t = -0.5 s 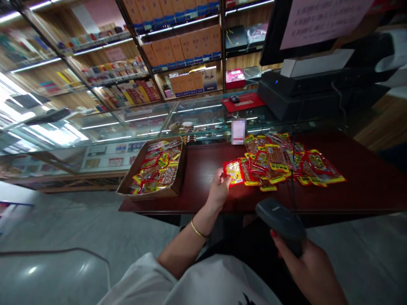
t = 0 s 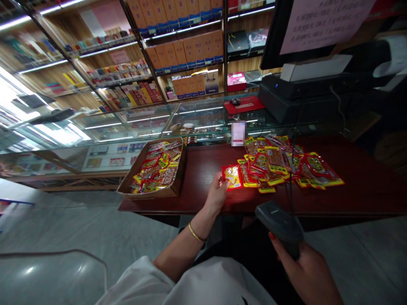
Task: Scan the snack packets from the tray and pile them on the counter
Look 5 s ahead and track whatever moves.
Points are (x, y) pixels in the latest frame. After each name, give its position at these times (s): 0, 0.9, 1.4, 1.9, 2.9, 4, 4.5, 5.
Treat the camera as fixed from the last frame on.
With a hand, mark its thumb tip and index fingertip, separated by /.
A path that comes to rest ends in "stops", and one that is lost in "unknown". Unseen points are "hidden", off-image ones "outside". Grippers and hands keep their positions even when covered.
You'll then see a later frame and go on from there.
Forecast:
handheld barcode scanner: (280, 225) (285, 225) (297, 241) (315, 247) (288, 246) (283, 239) (305, 245) (282, 235)
red snack packet: (232, 176) (241, 181) (251, 175) (320, 167) (313, 168) stops
brown snack packet with yellow ends: hidden hidden hidden hidden (164, 167) (233, 193) (280, 150) (282, 159)
left hand: (232, 180)/(228, 177) (239, 185)/(237, 181) (252, 180)/(251, 175) (316, 159)/(313, 156) (166, 177)/(164, 172) (229, 194)/(237, 189) (284, 152)/(279, 153) unknown
right hand: (274, 238)/(274, 244) (276, 237)/(277, 233) (287, 256)/(286, 254) (304, 261)/(303, 264) (274, 262)/(273, 260) (275, 255)/(271, 248) (296, 257)/(294, 257) (272, 250)/(274, 250)

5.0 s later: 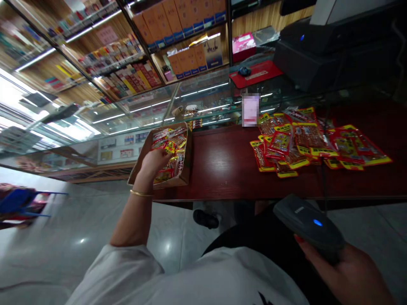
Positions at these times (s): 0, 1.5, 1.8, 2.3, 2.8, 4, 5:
handheld barcode scanner: (310, 225) (296, 217) (315, 222) (331, 229) (311, 223) (284, 226) hidden
small clear snack packet: hidden (233, 181) (259, 161) (306, 132) (310, 136) stops
snack stick packet with yellow header: hidden hidden hidden hidden hidden (242, 168) (293, 130)
right hand: (298, 241)/(298, 239) (290, 231)/(284, 224) (305, 238)/(298, 231) (322, 244)/(316, 242) (300, 237)/(299, 238) (285, 242)/(276, 229) unknown

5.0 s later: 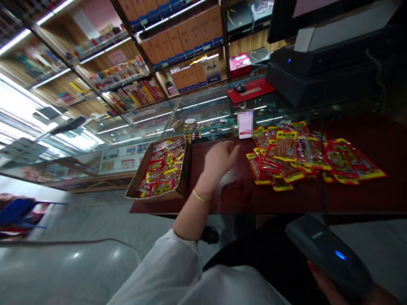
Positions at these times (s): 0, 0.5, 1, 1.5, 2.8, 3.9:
handheld barcode scanner: hidden hidden (297, 237) (287, 240) (281, 232) (285, 227)
orange snack packet with yellow ends: hidden (172, 171) (185, 169) (231, 197) (246, 201) (255, 204)
left hand: (238, 146)/(233, 145) (178, 180)/(169, 168) (185, 163)/(180, 157) (234, 199)/(239, 192) (247, 205)/(250, 202) (257, 209)/(261, 205)

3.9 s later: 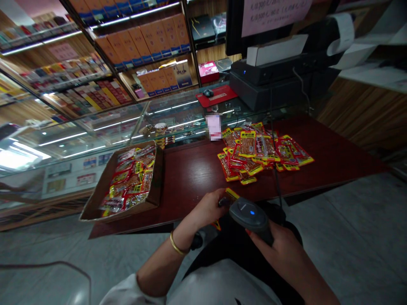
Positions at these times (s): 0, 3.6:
handheld barcode scanner: (251, 218) (264, 233)
left hand: (228, 206)/(232, 201) (198, 172)/(198, 169)
right hand: (251, 230)/(246, 222) (262, 248)/(254, 242)

